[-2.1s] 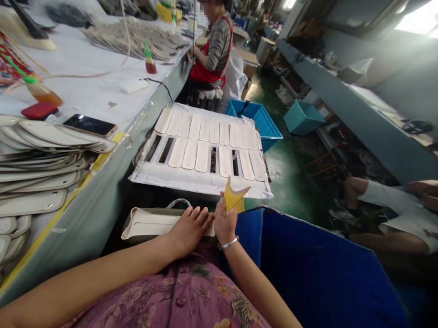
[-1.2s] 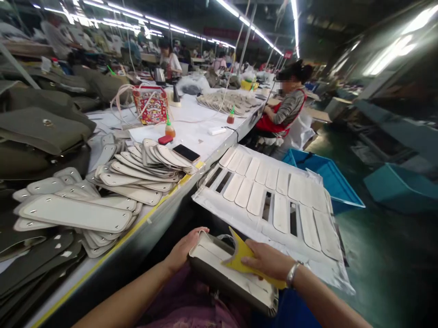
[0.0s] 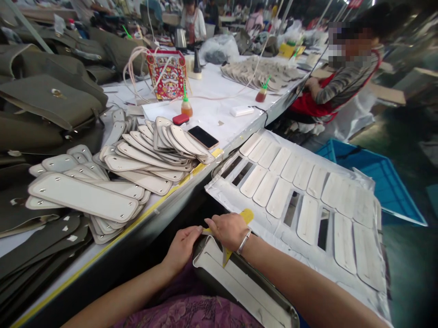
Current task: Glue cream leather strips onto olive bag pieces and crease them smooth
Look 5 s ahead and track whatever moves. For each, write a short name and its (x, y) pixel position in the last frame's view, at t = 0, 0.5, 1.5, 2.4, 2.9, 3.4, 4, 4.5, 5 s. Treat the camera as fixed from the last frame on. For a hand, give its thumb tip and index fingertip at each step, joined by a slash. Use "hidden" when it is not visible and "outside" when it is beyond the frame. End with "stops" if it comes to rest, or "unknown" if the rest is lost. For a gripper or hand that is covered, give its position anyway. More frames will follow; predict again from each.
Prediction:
yellow forked plastic creasing tool: (234, 231) (233, 231) (243, 246) outside outside (176, 303) (182, 291) (197, 287) (203, 309)
olive leather handbag: (243, 287) (248, 290) (247, 296) (242, 305) (239, 319) (240, 305) (253, 299) (264, 302) (263, 313)
left hand: (203, 227)/(206, 241) (197, 242)/(206, 237) (213, 239)/(221, 233) (192, 262)/(198, 244) (192, 310)/(186, 315) (197, 233)/(216, 241) (209, 231)/(224, 238) (222, 239)/(223, 239) (235, 269)/(229, 253)
right hand: (208, 222)/(216, 227) (203, 232)/(210, 235) (212, 232)/(221, 242) (325, 313)/(292, 317) (192, 314)/(194, 317) (173, 306)/(170, 310) (182, 292)/(171, 297) (193, 290)/(183, 287) (197, 307)/(188, 305)

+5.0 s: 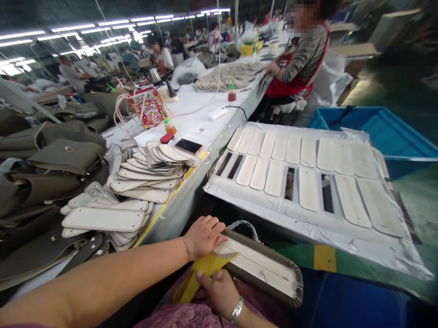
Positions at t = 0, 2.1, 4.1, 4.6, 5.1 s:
yellow forked plastic creasing tool: (204, 272) (216, 203) (283, 215) stops
olive leather handbag: (257, 264) (207, 245) (245, 283) (244, 279) (249, 281)
olive studded base panel with cream backing: (103, 219) (103, 219) (232, 251) (228, 253) (224, 253)
left hand: (228, 238)/(225, 229) (193, 248)/(197, 220) (206, 235)/(203, 235) unknown
right hand: (196, 267)/(194, 274) (206, 211)/(214, 198) (302, 288)/(303, 307) (305, 291)/(306, 314) (303, 287)/(309, 312)

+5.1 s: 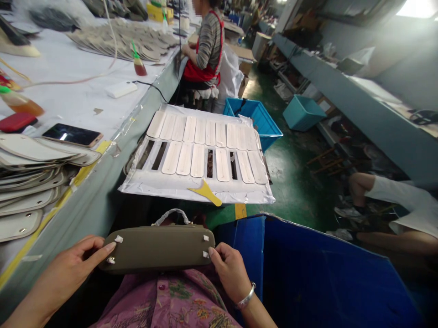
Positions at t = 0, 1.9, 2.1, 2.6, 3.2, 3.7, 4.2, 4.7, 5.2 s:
olive leather handbag: (163, 272) (150, 271) (162, 271) (172, 225) (177, 225) (168, 221) (144, 260) (145, 269) (144, 266)
olive studded base panel with cream backing: (159, 248) (181, 242) (171, 246) (156, 249) (153, 247) (168, 245) (173, 244) stops
left hand: (116, 245)/(104, 258) (97, 246)/(100, 237) (136, 244)/(149, 221) (197, 262)/(206, 231) (202, 260)/(206, 234) (206, 266)/(206, 231) (92, 236)/(106, 227) (102, 249)/(113, 229) (102, 248)/(112, 229)

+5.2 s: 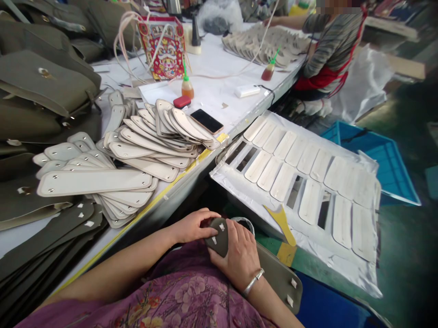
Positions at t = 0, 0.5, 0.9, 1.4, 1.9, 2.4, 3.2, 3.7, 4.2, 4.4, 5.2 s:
olive leather handbag: (250, 278) (252, 265) (254, 257) (256, 252) (247, 268) (245, 283) (250, 294) (249, 300) (249, 295) (247, 292) (244, 290)
olive studded base panel with cream backing: (253, 263) (252, 256) (255, 250) (257, 247) (255, 257) (253, 266) (259, 274) (259, 279) (258, 276) (255, 274) (253, 272)
left hand: (218, 233)/(223, 219) (217, 239)/(223, 216) (219, 236)/(224, 214) (220, 229)/(224, 214) (221, 229)/(226, 219) (237, 226)/(238, 215) (227, 234)/(233, 219) (212, 257)/(216, 225) (213, 253)/(219, 226) (213, 254)/(220, 225) (210, 253)/(215, 221)
right hand: (213, 245)/(225, 220) (215, 245)/(225, 219) (214, 241)/(222, 216) (222, 243)/(235, 221) (227, 233)/(232, 222) (276, 248)/(278, 237) (288, 275)/(288, 260) (222, 260)/(220, 253) (218, 255)/(226, 227) (216, 250)/(223, 223) (215, 249)/(221, 223)

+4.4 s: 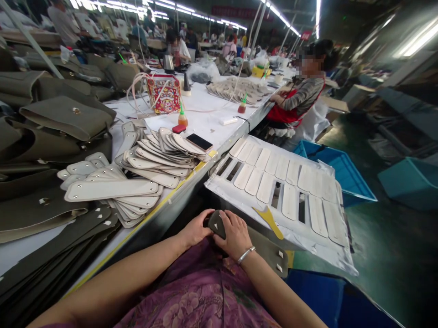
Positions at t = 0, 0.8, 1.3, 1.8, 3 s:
right hand: (216, 233)/(220, 211) (215, 232)/(219, 211) (218, 233)/(220, 211) (218, 232)/(218, 215) (225, 246)/(234, 215)

